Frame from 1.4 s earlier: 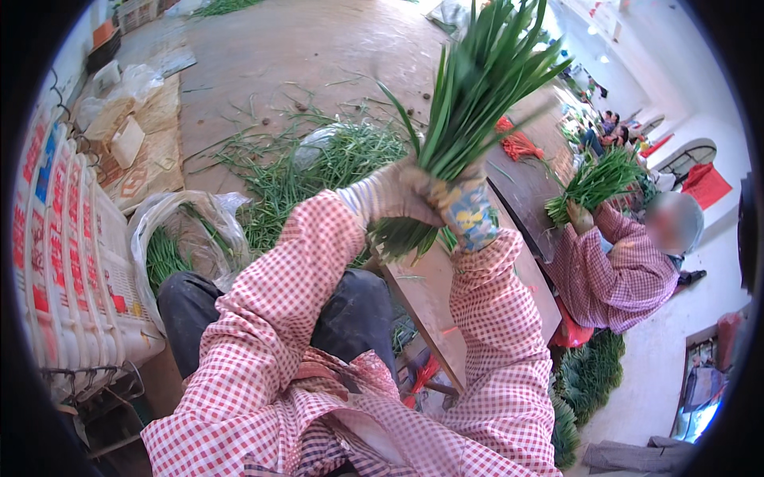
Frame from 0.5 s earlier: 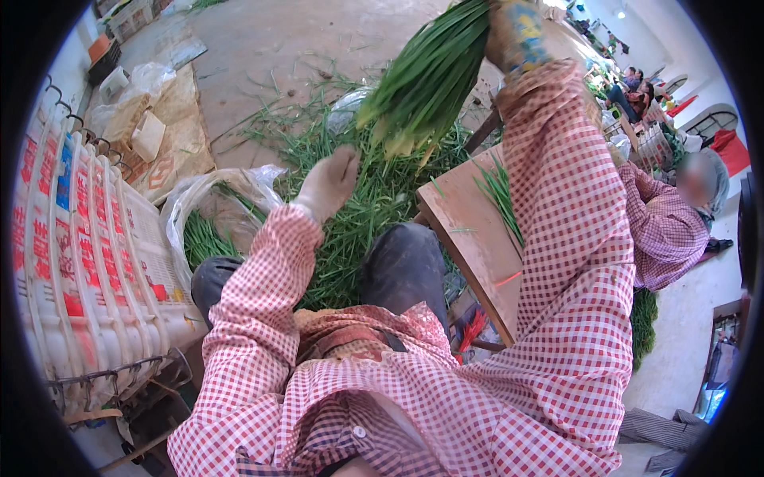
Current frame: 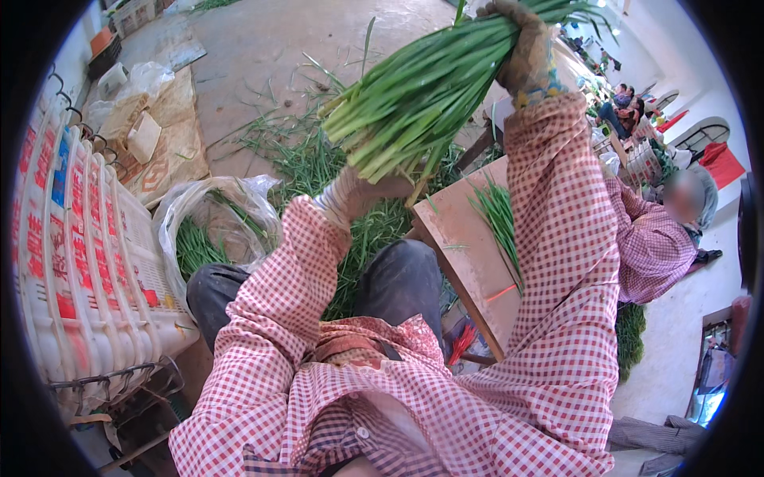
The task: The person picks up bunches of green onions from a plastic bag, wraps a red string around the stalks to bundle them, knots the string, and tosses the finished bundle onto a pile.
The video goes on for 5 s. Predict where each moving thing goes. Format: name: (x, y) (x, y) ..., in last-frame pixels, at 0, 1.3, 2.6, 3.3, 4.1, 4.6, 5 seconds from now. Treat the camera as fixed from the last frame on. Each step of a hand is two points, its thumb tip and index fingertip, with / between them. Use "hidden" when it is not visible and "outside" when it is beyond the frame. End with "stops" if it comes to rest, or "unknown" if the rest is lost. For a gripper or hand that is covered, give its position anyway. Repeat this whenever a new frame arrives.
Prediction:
bunch of green onions: (454, 74) (456, 107) (464, 65) (464, 81) (451, 117) (457, 96) (401, 67)
left hand: (406, 188)/(407, 144) (380, 193)/(390, 184) (360, 196)/(335, 164) (356, 207)/(348, 208) (369, 149)/(372, 146) (320, 246)/(314, 242) (351, 174)/(330, 125)
right hand: (486, 9)/(479, 10) (470, 48)/(467, 40) (507, 27)/(501, 27) (503, 36)/(499, 39) (468, 62)/(461, 65) (480, 51)/(479, 49) (378, 72)/(388, 53)

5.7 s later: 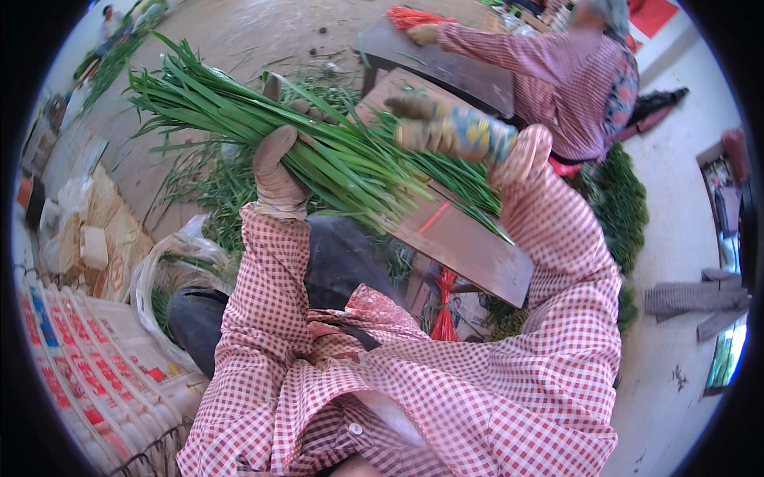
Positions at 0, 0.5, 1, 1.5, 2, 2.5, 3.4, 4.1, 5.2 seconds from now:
bunch of green onions: (281, 137) (395, 161) (444, 155) (443, 148) (443, 148) (430, 150) (431, 167) (427, 162) (446, 174)
red string: (434, 217) (434, 217) (434, 217) (434, 217) (434, 217) (434, 217) (494, 150) hidden (514, 189)
left hand: (294, 131)/(281, 84) (416, 171)/(423, 161) (336, 75)/(335, 79) (481, 217)/(518, 178) (467, 211)/(485, 169) (471, 213)/(501, 167) (473, 215)/(479, 179) (470, 215)/(480, 181) (453, 211)/(485, 173)
right hand: (400, 154)/(398, 87) (437, 252)/(457, 195) (508, 205)/(507, 184) (495, 219)/(503, 184) (490, 204)/(508, 157) (484, 219)/(495, 178) (497, 157)/(497, 146) (494, 174)/(490, 170) (471, 244)/(473, 237)

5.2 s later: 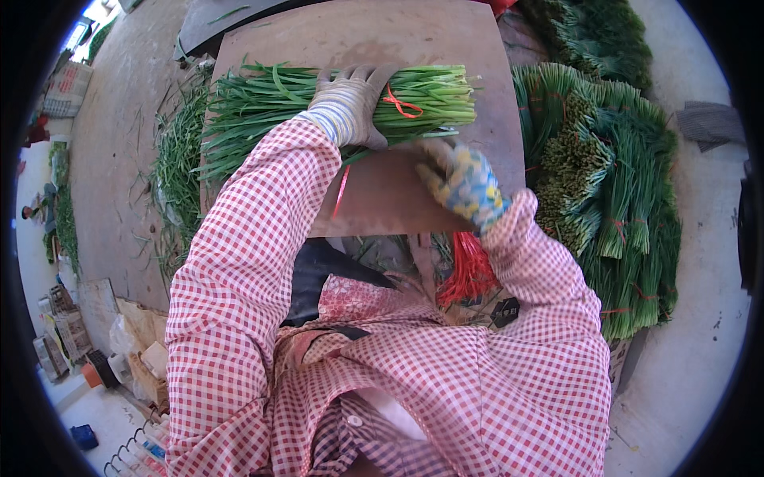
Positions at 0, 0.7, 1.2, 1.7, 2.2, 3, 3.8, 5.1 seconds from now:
bunch of green onions: (334, 107) (329, 112) (310, 120) (317, 125) (315, 122) (304, 121) (319, 118) (170, 105)
red string: (400, 105) (400, 105) (395, 93) (416, 94) (399, 93) (364, 97) (444, 142) (180, 129)
left hand: (374, 143)/(386, 67) (383, 143)/(381, 73) (392, 146)/(383, 75) (397, 139)/(393, 73) (398, 135)/(394, 73) (405, 132)/(398, 70) (404, 130)/(397, 73) (193, 116)/(154, 79)
right hand: (417, 174)/(416, 161) (405, 228)/(404, 212) (412, 77)/(415, 58) (418, 72)/(423, 67) (395, 59)/(403, 63) (399, 43)/(404, 41) (429, 83)/(429, 69) (358, 47)/(347, 39)

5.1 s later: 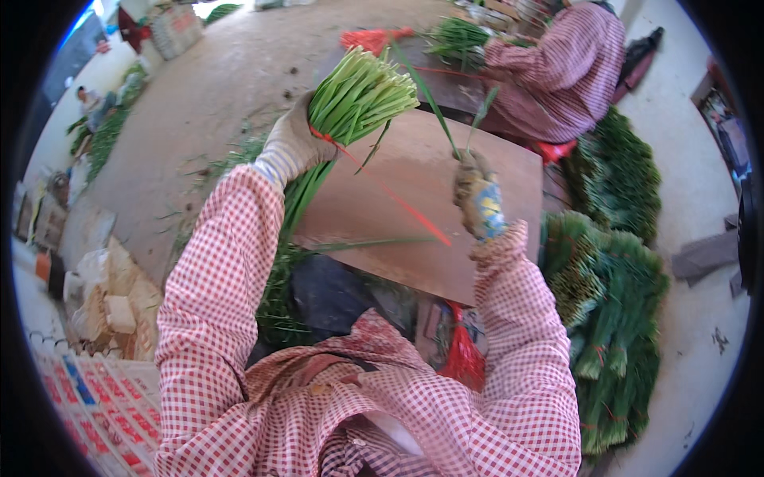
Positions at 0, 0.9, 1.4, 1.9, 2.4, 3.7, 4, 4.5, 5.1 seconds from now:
bunch of green onions: (328, 125) (199, 222) (177, 263) (172, 285) (167, 286) (425, 118) (449, 136) (413, 134) (349, 204)
red string: (338, 145) (235, 266) (218, 299) (216, 324) (209, 319) (412, 179) (409, 217) (400, 211) (391, 206)
left hand: (343, 144)/(324, 98) (211, 241)/(183, 209) (190, 279)/(164, 251) (183, 298)/(160, 273) (177, 297)/(153, 277) (414, 237)/(394, 152) (412, 207)/(424, 176) (396, 197)/(411, 193) (398, 259)/(394, 230)
right hand: (461, 162)/(454, 154) (280, 171)/(275, 166) (260, 174)/(256, 168) (226, 180)/(231, 177) (374, 265)/(351, 232) (411, 206)/(440, 126) (414, 220)/(426, 170) (396, 216)/(401, 174) (409, 212)/(421, 162)

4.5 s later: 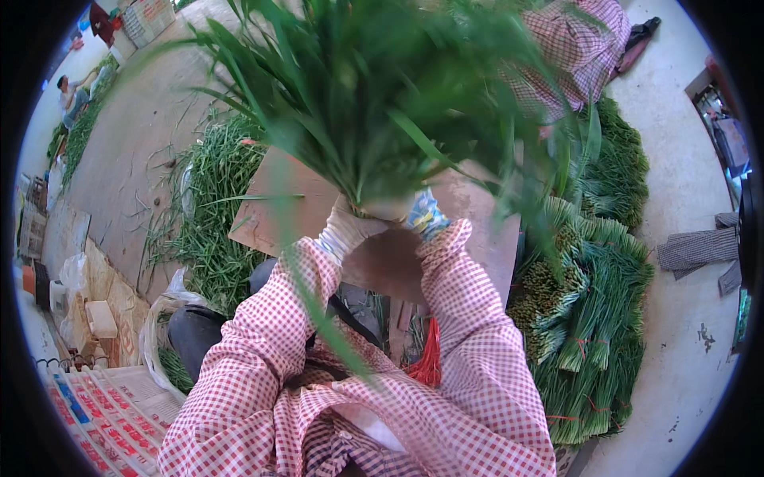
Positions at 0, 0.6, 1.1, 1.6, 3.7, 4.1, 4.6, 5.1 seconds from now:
bunch of green onions: (376, 119) (306, 201) (305, 200) (311, 201) (335, 191) (333, 193) (331, 192) (217, 197)
red string: (362, 209) (353, 201) (358, 197) (361, 203) (352, 213) (347, 257) (348, 262) (254, 260)
left hand: (359, 190)/(376, 184) (362, 262)/(357, 229) (354, 233)/(341, 168) (355, 232)/(349, 172) (347, 220)/(369, 157) (370, 223)/(382, 168) (375, 221)/(386, 173) (235, 227)/(224, 168)
right hand: (357, 215)/(362, 166) (373, 208)/(387, 150) (399, 220)/(382, 154) (402, 217)/(384, 184) (339, 240)/(335, 237) (371, 286)/(365, 272) (419, 183)/(417, 182) (328, 181)/(339, 170)

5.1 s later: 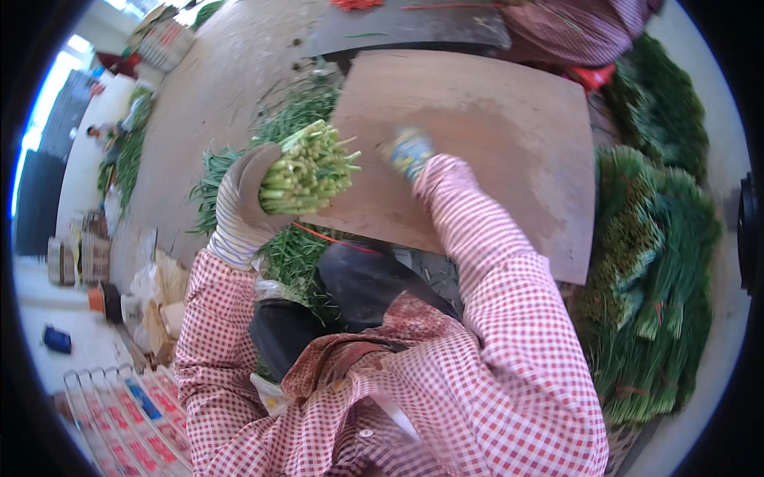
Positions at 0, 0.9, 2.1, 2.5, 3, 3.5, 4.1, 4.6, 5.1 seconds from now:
bunch of green onions: (275, 179) (177, 234) (561, 298) (608, 342) (598, 347) stops
red string: (322, 236) (214, 262) hidden (609, 264) hidden hidden (610, 357) (610, 357) hidden
left hand: (300, 206)/(277, 151) (201, 238)/(176, 207) (442, 248)/(463, 236) (397, 158)/(411, 140) (340, 155)/(352, 136) (519, 260)/(558, 223) (533, 270)/(563, 233) (525, 260)/(566, 231) (526, 273)/(553, 231)
right hand: (392, 148)/(401, 136) (485, 305)/(483, 294) (560, 357)/(593, 306) (641, 335)/(651, 309) (606, 322)/(608, 305) (495, 361)/(498, 359) (512, 362)/(507, 362) (518, 362)/(518, 359) (520, 401)/(520, 399)

